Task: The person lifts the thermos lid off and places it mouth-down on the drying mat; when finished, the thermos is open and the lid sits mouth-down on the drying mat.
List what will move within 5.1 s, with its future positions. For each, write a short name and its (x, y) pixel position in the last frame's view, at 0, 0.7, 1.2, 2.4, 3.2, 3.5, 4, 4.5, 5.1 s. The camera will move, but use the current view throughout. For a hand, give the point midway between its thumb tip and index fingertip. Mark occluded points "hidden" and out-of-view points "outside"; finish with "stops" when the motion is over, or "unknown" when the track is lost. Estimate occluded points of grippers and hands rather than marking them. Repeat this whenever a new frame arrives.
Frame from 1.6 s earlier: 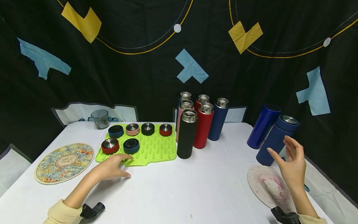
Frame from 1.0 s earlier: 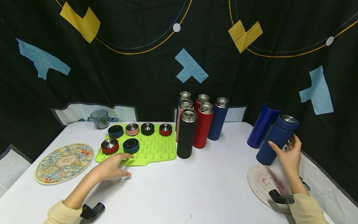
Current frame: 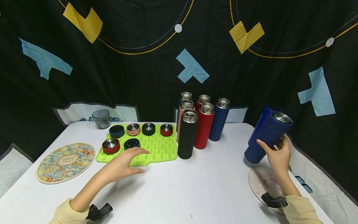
matte navy thermos body: (265, 142) (222, 157) (197, 156) (193, 146) (196, 146) (201, 144) (197, 146) (198, 148) (203, 143)
navy lid with steel top: (280, 121) (224, 131) (187, 138) (169, 139) (170, 141) (170, 139) (170, 142) (172, 144) (171, 139)
left hand: (143, 161) (160, 156) (170, 143) (170, 139) (170, 142) (170, 139) (171, 142) (172, 146) (171, 140)
right hand: (264, 135) (218, 147) (190, 150) (183, 145) (186, 146) (186, 145) (187, 147) (187, 148) (188, 144)

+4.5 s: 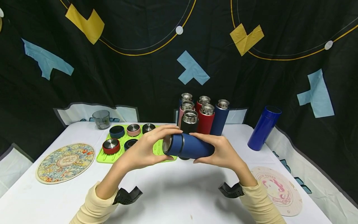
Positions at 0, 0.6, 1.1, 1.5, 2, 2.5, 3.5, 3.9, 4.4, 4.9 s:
matte navy thermos body: (199, 148) (204, 143) (200, 144) (199, 146) (200, 144) (199, 138) (221, 140) (227, 135) (223, 132) (220, 132)
navy lid with steel top: (173, 144) (172, 139) (173, 141) (172, 142) (170, 139) (163, 133) (153, 141) (156, 144) stops
left hand: (173, 147) (172, 140) (172, 142) (173, 143) (170, 140) (161, 133) (153, 141) (155, 144) (155, 143) (151, 145)
right hand: (188, 148) (188, 145) (189, 146) (188, 146) (189, 145) (194, 140) (215, 136) (222, 130) (220, 126) (218, 126)

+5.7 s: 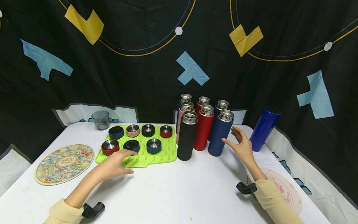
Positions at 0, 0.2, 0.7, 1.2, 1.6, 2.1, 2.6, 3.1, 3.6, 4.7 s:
glossy blue thermos body: (262, 132) (262, 132) (262, 132) (261, 132) (262, 132) (262, 130) (253, 137) (225, 151) (198, 152) (196, 153)
glossy blue lid with black top: (272, 113) (272, 113) (272, 113) (271, 113) (271, 113) (273, 110) (264, 114) (230, 124) (190, 132) (172, 149)
right hand: (223, 133) (233, 133) (261, 127) (264, 124) (260, 125) (260, 123) (251, 129) (221, 140) (191, 145) (184, 153)

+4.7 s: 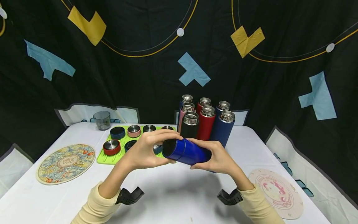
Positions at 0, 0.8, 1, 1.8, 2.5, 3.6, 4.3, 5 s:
glossy blue thermos body: (197, 154) (195, 147) (195, 145) (197, 147) (199, 148) (198, 147) (200, 151) (201, 148)
glossy blue lid with black top: (173, 149) (172, 142) (172, 139) (174, 143) (175, 144) (175, 142) (176, 147) (177, 142)
left hand: (173, 150) (173, 142) (173, 139) (175, 143) (174, 144) (173, 141) (175, 148) (175, 143)

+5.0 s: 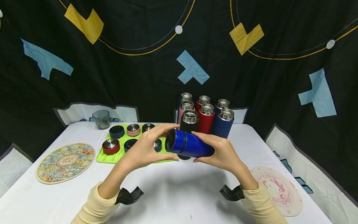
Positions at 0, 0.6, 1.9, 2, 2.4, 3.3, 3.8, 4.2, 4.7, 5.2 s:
glossy blue thermos body: (200, 146) (199, 146) (198, 145) (198, 145) (200, 138) (248, 132) (251, 123) (248, 120) (238, 127) hidden
glossy blue lid with black top: (176, 141) (175, 140) (173, 138) (172, 138) (163, 132) (165, 132) (169, 140) (170, 143) stops
left hand: (173, 142) (172, 139) (171, 138) (170, 136) (162, 132) (164, 132) (168, 139) stops
right hand: (189, 147) (190, 147) (189, 147) (189, 146) (198, 140) (242, 129) (247, 118) (244, 115) (235, 121) unknown

